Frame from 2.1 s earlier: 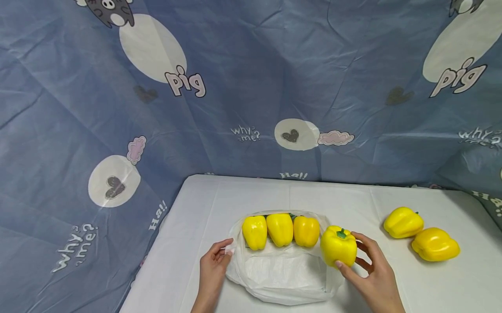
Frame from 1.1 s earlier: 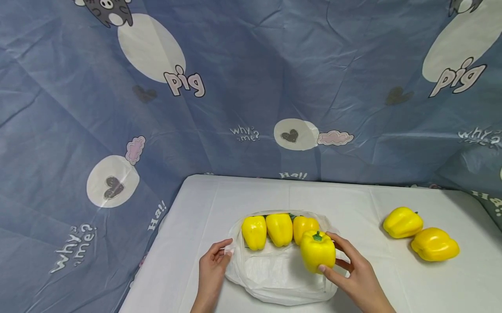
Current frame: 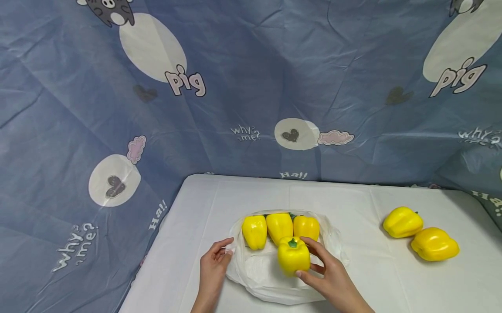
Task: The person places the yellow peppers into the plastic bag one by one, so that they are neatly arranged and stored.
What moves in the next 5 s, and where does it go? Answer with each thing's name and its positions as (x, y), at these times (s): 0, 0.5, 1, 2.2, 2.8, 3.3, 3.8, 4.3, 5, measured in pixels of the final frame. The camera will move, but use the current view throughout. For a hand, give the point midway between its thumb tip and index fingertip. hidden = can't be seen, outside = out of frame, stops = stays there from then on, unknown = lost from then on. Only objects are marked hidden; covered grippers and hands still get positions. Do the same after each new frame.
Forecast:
yellow bell pepper: (293, 256) (284, 259) (277, 263) (259, 268) stops
right hand: (291, 254) (282, 255) (274, 258) (257, 262) (255, 260) (257, 259) (264, 263) (270, 261) (285, 259)

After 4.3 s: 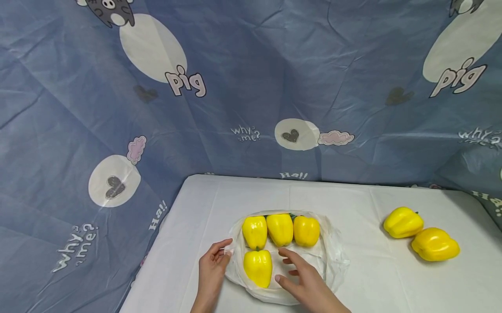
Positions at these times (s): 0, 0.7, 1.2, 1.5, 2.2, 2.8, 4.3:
right hand: (271, 262) (286, 259) (302, 259) (307, 259) (326, 257) (347, 254) (411, 254)

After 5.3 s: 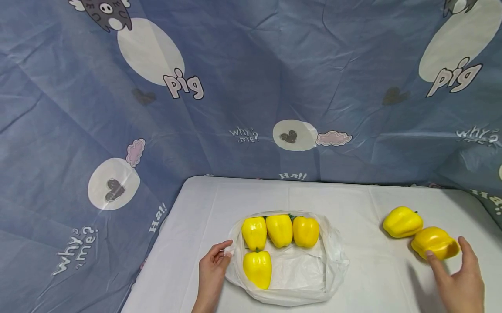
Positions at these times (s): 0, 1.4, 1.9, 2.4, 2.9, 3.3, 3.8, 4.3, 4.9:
yellow bell pepper: (435, 243) (433, 244) (433, 243) (432, 244) (430, 246) (427, 249) (419, 250) (410, 249) (402, 248)
right hand: (444, 247) (440, 243) (440, 244) (440, 245) (438, 249) (436, 252) (426, 250) (419, 249) (409, 245)

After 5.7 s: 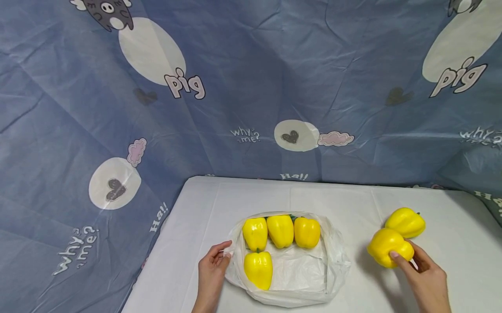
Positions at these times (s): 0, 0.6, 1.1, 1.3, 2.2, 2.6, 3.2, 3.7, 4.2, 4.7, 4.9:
yellow bell pepper: (390, 249) (375, 247) (366, 248) (361, 248) (339, 253) (331, 256) (322, 261) (315, 263) (308, 265) (302, 266) (299, 266)
right hand: (397, 242) (380, 240) (364, 238) (357, 238) (334, 245) (325, 248) (316, 252) (308, 254) (302, 256) (295, 257) (292, 258)

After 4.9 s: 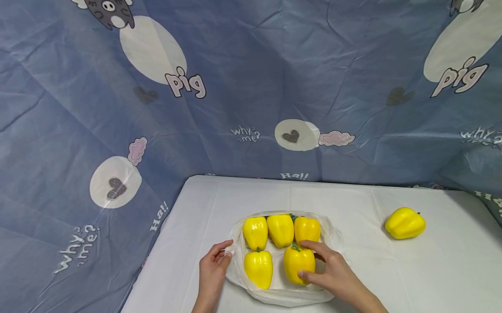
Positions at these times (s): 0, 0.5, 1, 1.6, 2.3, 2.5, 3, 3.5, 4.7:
yellow bell pepper: (300, 265) (292, 268) (289, 268) stops
right hand: (292, 257) (285, 259) (283, 260) (282, 260) (281, 260) (281, 259) (283, 256) (292, 255) (320, 248)

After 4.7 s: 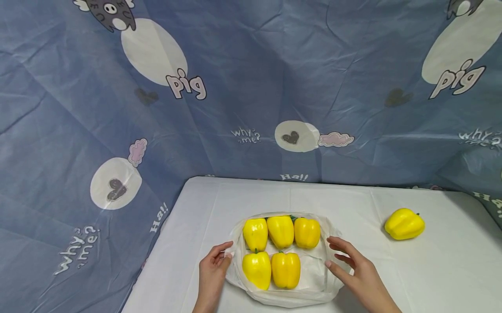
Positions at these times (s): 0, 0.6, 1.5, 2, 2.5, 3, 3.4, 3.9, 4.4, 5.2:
right hand: (320, 249) (336, 243) (370, 237) (386, 234) (399, 232) (410, 228) (414, 224) (411, 221) (408, 220) (404, 221)

